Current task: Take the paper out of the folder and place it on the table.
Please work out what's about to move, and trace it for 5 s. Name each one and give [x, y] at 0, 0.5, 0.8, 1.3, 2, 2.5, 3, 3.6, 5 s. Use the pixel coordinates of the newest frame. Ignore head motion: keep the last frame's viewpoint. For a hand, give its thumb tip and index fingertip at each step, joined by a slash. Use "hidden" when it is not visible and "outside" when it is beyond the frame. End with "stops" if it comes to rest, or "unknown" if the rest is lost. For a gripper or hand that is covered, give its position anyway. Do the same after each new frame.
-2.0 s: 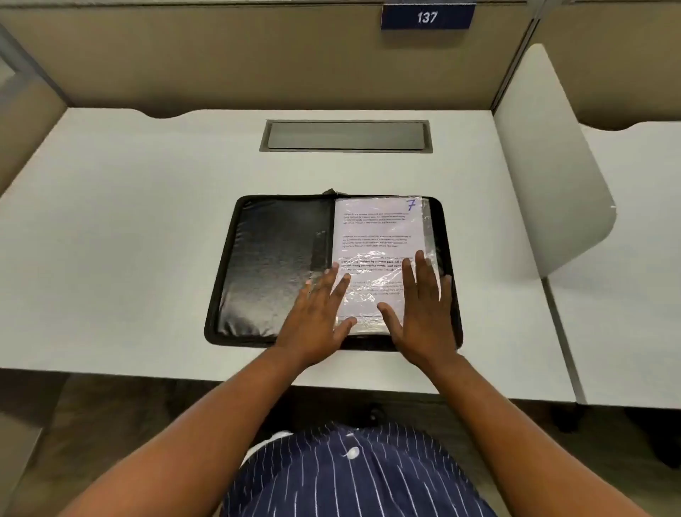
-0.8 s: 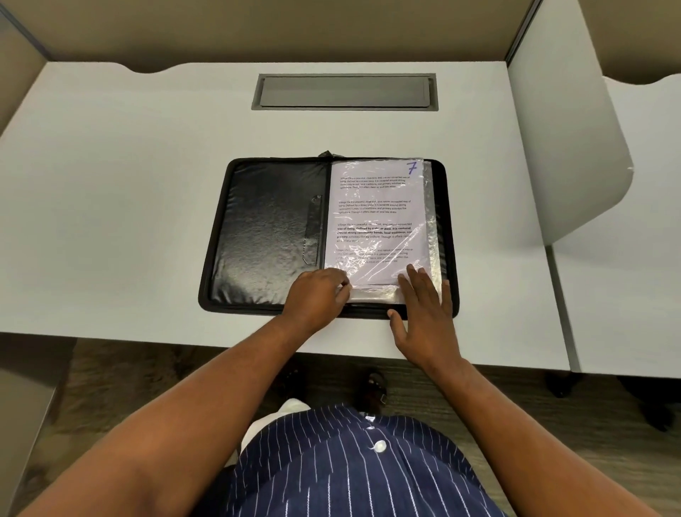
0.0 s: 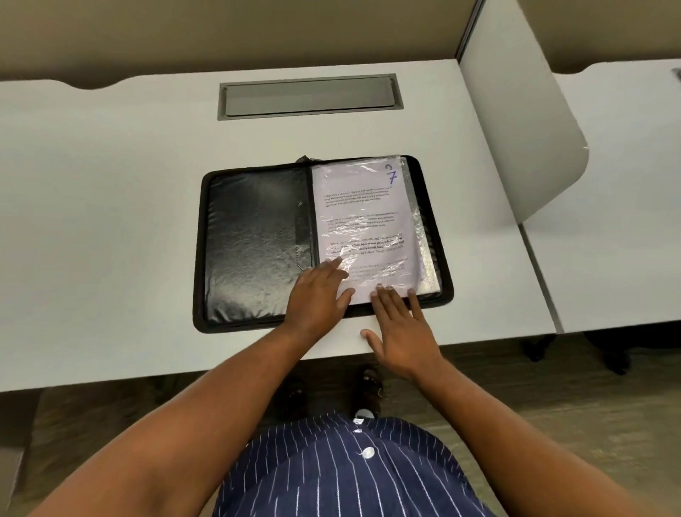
printed sheet marked 7: [366, 235] [373, 272] [373, 285] [378, 294] [337, 394] [244, 364] [172, 294] [77, 254] outside
left hand: [350, 289]/[343, 273] [353, 321]/[318, 266] [345, 326]/[313, 285] [330, 322]/[318, 322] [281, 379]/[285, 379] [179, 368]/[181, 368] [114, 302]/[115, 302] [32, 257]/[30, 256] outside
right hand: [366, 328]/[376, 293] [419, 310]/[428, 295] [428, 315]/[430, 305] [424, 306]/[422, 308] [395, 398]/[395, 394] [311, 365]/[312, 365] [237, 288]/[246, 279] [144, 247]/[148, 238] [16, 250]/[50, 215]

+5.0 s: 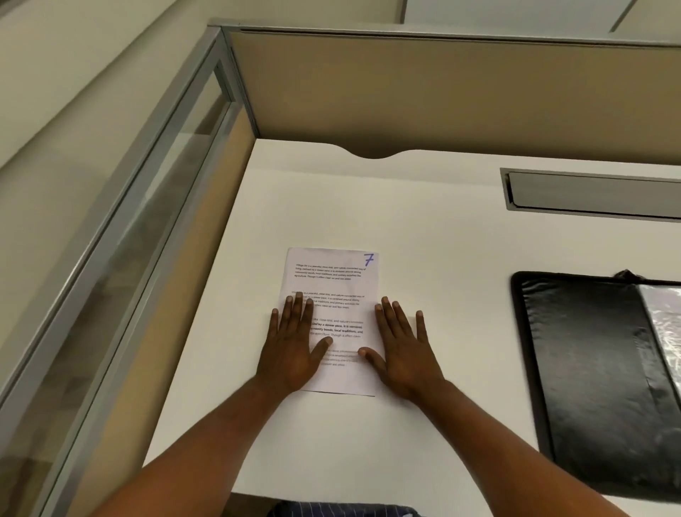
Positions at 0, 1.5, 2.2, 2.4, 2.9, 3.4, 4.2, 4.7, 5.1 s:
printed sheet marked 2: [667, 336] [667, 336] [667, 336] [667, 336] [667, 336] outside outside outside outside
clear plastic sleeve: [668, 341] outside [639, 369] [641, 381] [661, 400] stops
left hand: [325, 337]/[305, 301] outside [663, 477]/[656, 491] outside outside outside outside outside outside
right hand: [363, 345]/[379, 304] outside outside outside outside outside outside outside outside

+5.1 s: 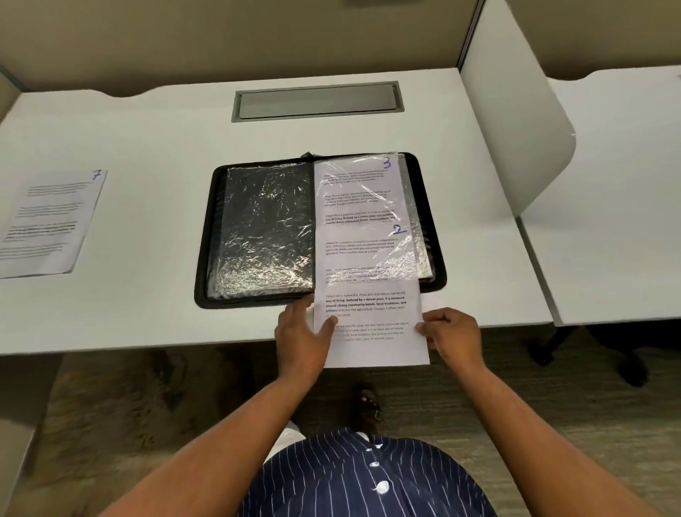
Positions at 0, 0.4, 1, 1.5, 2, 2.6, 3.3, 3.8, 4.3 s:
printed sheet marked 2: [369, 292] [368, 318] [373, 352] [345, 345] [249, 297] [90, 271] [52, 244] [45, 242] [41, 240]
left hand: [332, 318]/[309, 299] [314, 342]/[312, 344] [317, 345]/[319, 347] [280, 354]/[282, 354] [169, 303]/[173, 303] [6, 268]/[8, 267] outside outside [31, 252]/[25, 223]
right hand: [418, 328]/[423, 321] [422, 344]/[423, 341] [425, 360]/[429, 356] [398, 349]/[403, 343] [281, 292]/[289, 280] [110, 274]/[118, 264] [73, 240]/[74, 232] [70, 233]/[85, 224] [79, 249]/[121, 219]

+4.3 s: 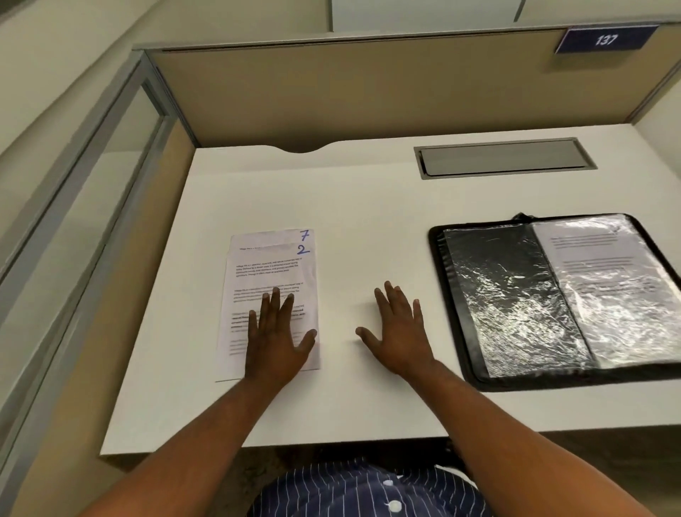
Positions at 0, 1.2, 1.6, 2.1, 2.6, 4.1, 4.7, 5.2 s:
printed sheet marked 3: [609, 279] [609, 279] [609, 279] [609, 279] [609, 279] [597, 278] [596, 289] [599, 318]
clear plastic sleeve: [612, 288] [612, 288] [612, 288] [619, 286] [534, 295] [520, 301] stops
left hand: [311, 331]/[286, 296] [594, 371]/[576, 324] [664, 373]/[630, 331] outside/[657, 335] [563, 333]/[564, 348] [659, 351]/[655, 346] [663, 362]/[648, 332] [655, 390]/[604, 332]
right hand: [360, 327]/[380, 291] [619, 374]/[634, 334] outside outside/[673, 347] outside/[667, 345] outside [676, 396]/[667, 352] outside

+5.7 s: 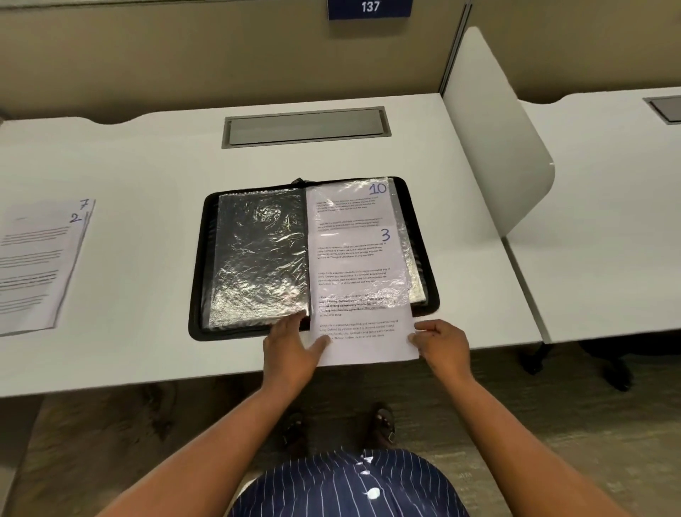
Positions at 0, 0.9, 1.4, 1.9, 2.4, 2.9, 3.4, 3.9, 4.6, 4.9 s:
printed sheet marked 3: [361, 294] [361, 336] [362, 386] [281, 401] [188, 351] [83, 305] [66, 297] [61, 296] [39, 289] [39, 289]
left hand: [325, 334]/[298, 311] [321, 367]/[320, 368] [296, 399]/[298, 400] [194, 430]/[197, 428] [77, 389]/[77, 388] outside outside outside [93, 323]/[59, 292] [158, 333]/[127, 297]
right hand: [411, 337]/[416, 329] [417, 349]/[417, 346] [414, 409]/[412, 410] [324, 439]/[323, 438] [213, 364]/[217, 353] [90, 305]/[94, 296] [58, 294]/[61, 285] [59, 288]/[65, 280] [142, 316]/[169, 273] [209, 322]/[235, 279]

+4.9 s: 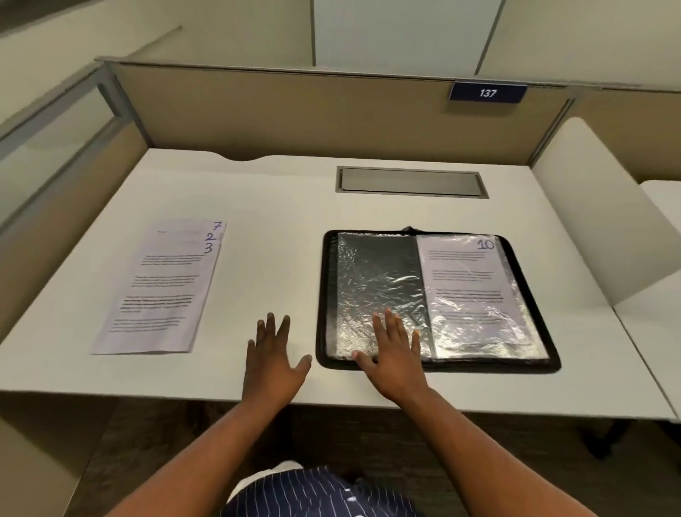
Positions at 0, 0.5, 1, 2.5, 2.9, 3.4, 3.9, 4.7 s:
printed sheet marked 10: [472, 290] [472, 290] [472, 290] [472, 290] [461, 287] [463, 290] [464, 313] [463, 337]
left hand: [308, 352]/[282, 314] [386, 351]/[373, 308] [446, 355]/[427, 315] [456, 350]/[447, 328] [475, 344]/[466, 339] [472, 340]/[466, 341] [487, 397]/[481, 360] [489, 420]/[468, 386]
right hand: [356, 349]/[378, 311] [435, 351]/[463, 325] [488, 353]/[512, 327] [487, 355]/[511, 330] [503, 359]/[520, 331] [483, 380]/[485, 339] [496, 401]/[499, 368] [550, 389]/[549, 380]

